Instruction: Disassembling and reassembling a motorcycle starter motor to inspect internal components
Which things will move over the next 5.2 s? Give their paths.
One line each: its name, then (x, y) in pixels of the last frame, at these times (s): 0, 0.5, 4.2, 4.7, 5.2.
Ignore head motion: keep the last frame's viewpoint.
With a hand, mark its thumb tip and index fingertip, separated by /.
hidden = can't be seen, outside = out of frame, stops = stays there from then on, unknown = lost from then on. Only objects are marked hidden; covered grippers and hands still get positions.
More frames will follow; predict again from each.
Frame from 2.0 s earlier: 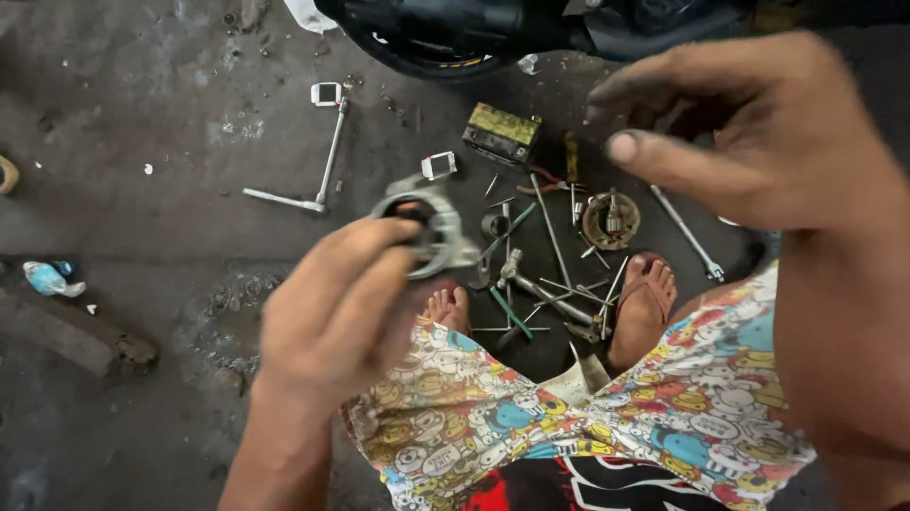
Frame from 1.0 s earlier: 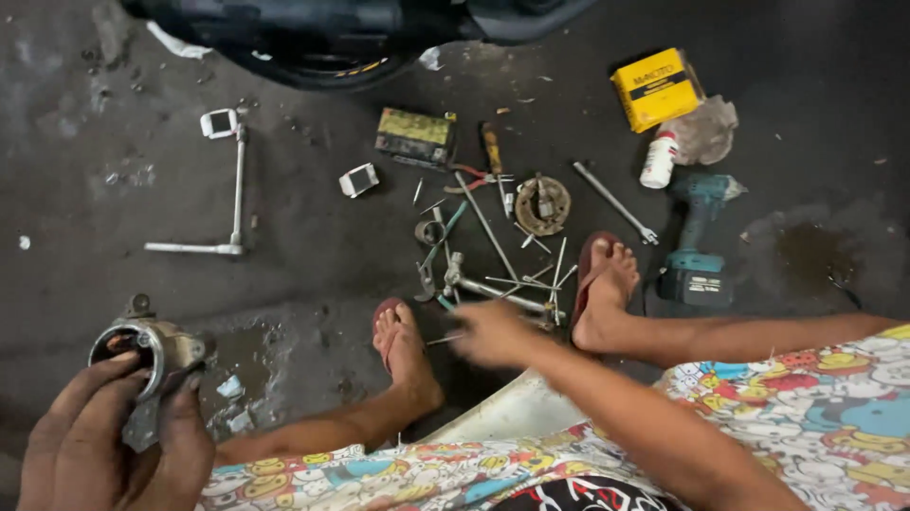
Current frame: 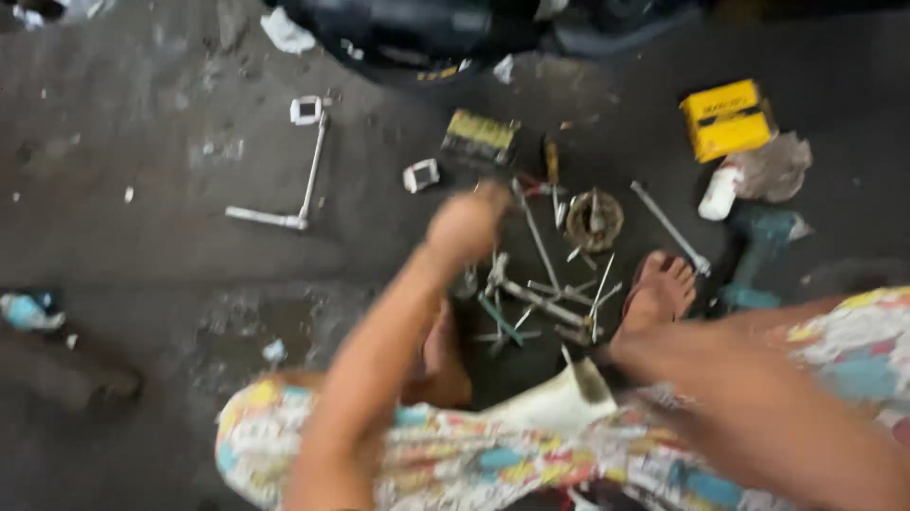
silver starter motor end housing: (491, 196) (460, 205) hidden hidden hidden
black cylindrical motor casing: (652, 309) (821, 230) outside hidden hidden
left hand: (495, 219)/(503, 206) (469, 224)/(465, 218) outside outside outside
right hand: (632, 403)/(631, 387) (814, 246)/(820, 241) outside unknown

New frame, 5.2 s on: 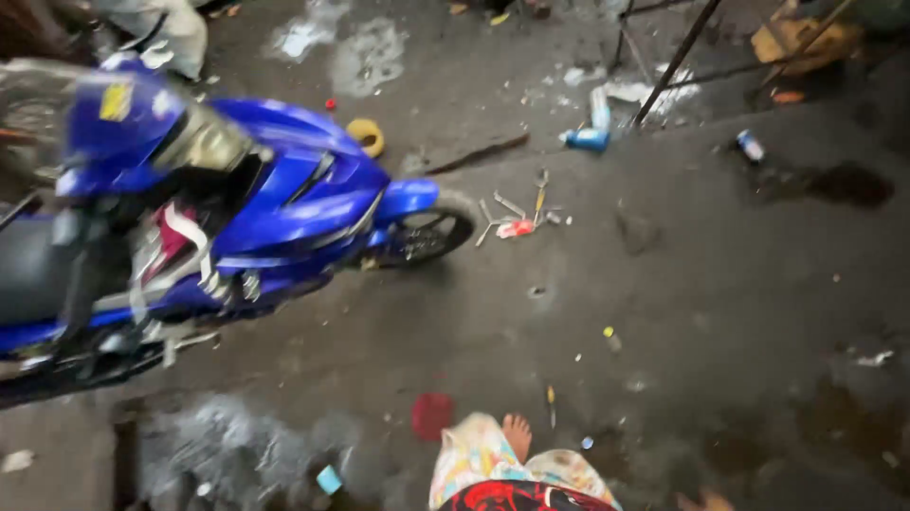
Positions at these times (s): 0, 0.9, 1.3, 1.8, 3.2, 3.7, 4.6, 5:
starter motor armature: hidden (748, 333) (745, 340) outside outside outside hidden hidden
black cylindrical motor casing: hidden (784, 222) (772, 115) outside outside outside outside outside
dark piece of sandpaper: (542, 176) (542, 176) (752, 129) (896, 135) (890, 129) (877, 131) (880, 113) (878, 107)
left hand: (436, 395)/(432, 397) (685, 311)/(667, 307) (629, 265)/(629, 252) outside/(900, 133) outside outside outside outside

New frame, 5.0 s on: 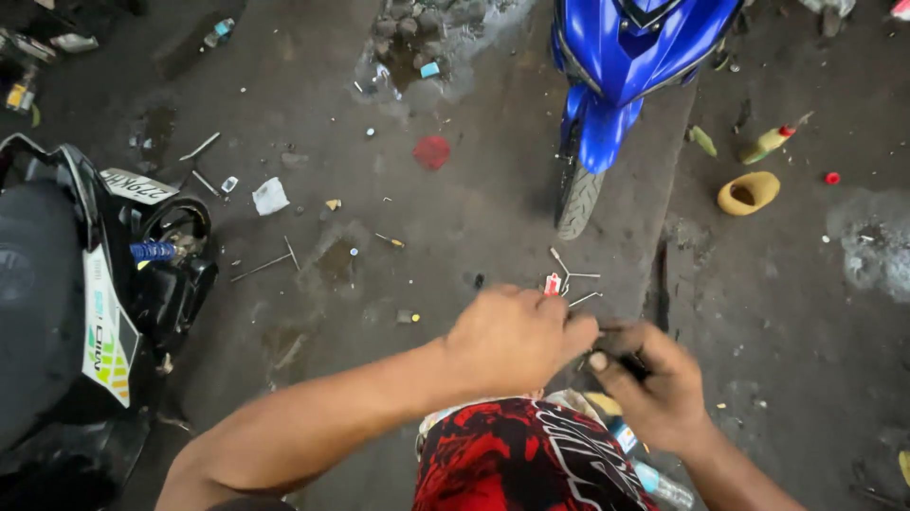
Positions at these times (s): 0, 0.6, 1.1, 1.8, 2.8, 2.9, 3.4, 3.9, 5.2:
starter motor armature: hidden (576, 356) hidden hidden (597, 395) (591, 390) (588, 380) (580, 372) (571, 374)
black cylindrical motor casing: (630, 365) hidden hidden (660, 383) (659, 397) (673, 401) (672, 416) (674, 397) (653, 409)
dark piece of sandpaper: (607, 342) (599, 359) (632, 353) (637, 362) (630, 379) (632, 380) (624, 396) (639, 387) (611, 387)
left hand: (551, 364)/(564, 331) (565, 375)/(560, 354) (607, 356)/(595, 345) (586, 363)/(587, 360) (589, 413)/(613, 372) (586, 411)/(607, 367) (600, 405)/(596, 395) (588, 398)/(591, 357) (583, 392)/(581, 360)
right hand: (597, 358)/(608, 358) (603, 384)/(606, 370) (620, 367)/(632, 372) (622, 376)/(632, 381) (627, 397)/(630, 383) (632, 399)/(634, 387) (634, 411)/(638, 393) (642, 395)/(643, 377) (617, 395)/(623, 379)

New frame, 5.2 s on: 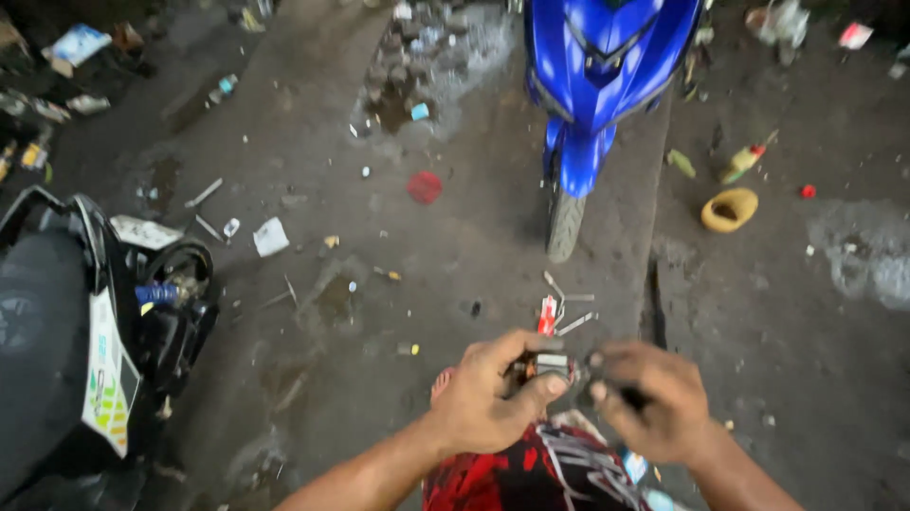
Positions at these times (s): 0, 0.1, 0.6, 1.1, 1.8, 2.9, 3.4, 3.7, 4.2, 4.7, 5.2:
starter motor armature: (550, 366) (551, 363) (568, 378) (562, 371) (508, 320) (374, 201) (367, 203) (361, 199) (350, 194) (357, 181) (333, 52)
black cylindrical motor casing: (631, 397) (631, 395) hidden hidden (587, 337) (569, 217) (482, 215) (431, 212) (402, 202) hidden hidden
dark piece of sandpaper: (591, 380) (586, 380) (603, 377) (592, 373) (541, 325) (534, 225) (449, 218) (407, 202) (377, 194) (387, 187) (378, 114)
left hand: (562, 380)/(560, 353) (559, 372)/(556, 368) (576, 401)/(586, 356) (563, 367)/(564, 354) (506, 329)/(502, 321) (381, 213)/(384, 184) (373, 215)/(372, 188) (366, 211)/(371, 186) (355, 206)/(361, 183) (353, 172)/(370, 181) (327, 58)/(340, 44)
right hand: (597, 387)/(602, 372) (595, 391)/(597, 371) (609, 384)/(609, 380) (599, 379)/(605, 376) (555, 334)/(566, 327) (537, 212)/(553, 197) (453, 211)/(465, 194) (402, 211)/(409, 191) (390, 205)/(386, 174) (390, 192)/(394, 181) (490, 178)/(489, 176)

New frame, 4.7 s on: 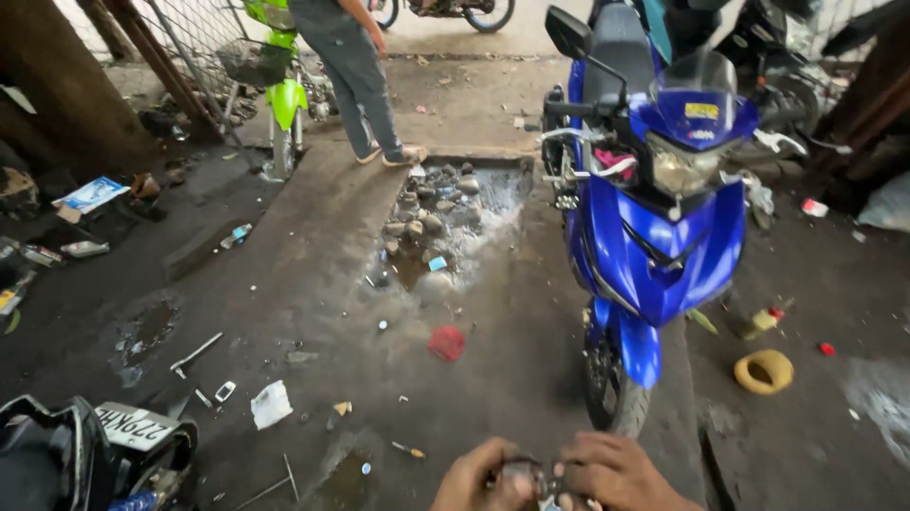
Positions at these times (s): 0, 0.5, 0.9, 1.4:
starter motor armature: (523, 478) (480, 315) (412, 258) (272, 180)
dark piece of sandpaper: (556, 483) (490, 347) (461, 287) (335, 151)
left hand: (525, 473)/(531, 471) (478, 325)/(484, 304) (423, 262)/(412, 250) (284, 182)/(272, 170)
right hand: (565, 494)/(561, 471) (556, 367)/(551, 362) (471, 287)/(461, 281) (335, 148)/(330, 139)

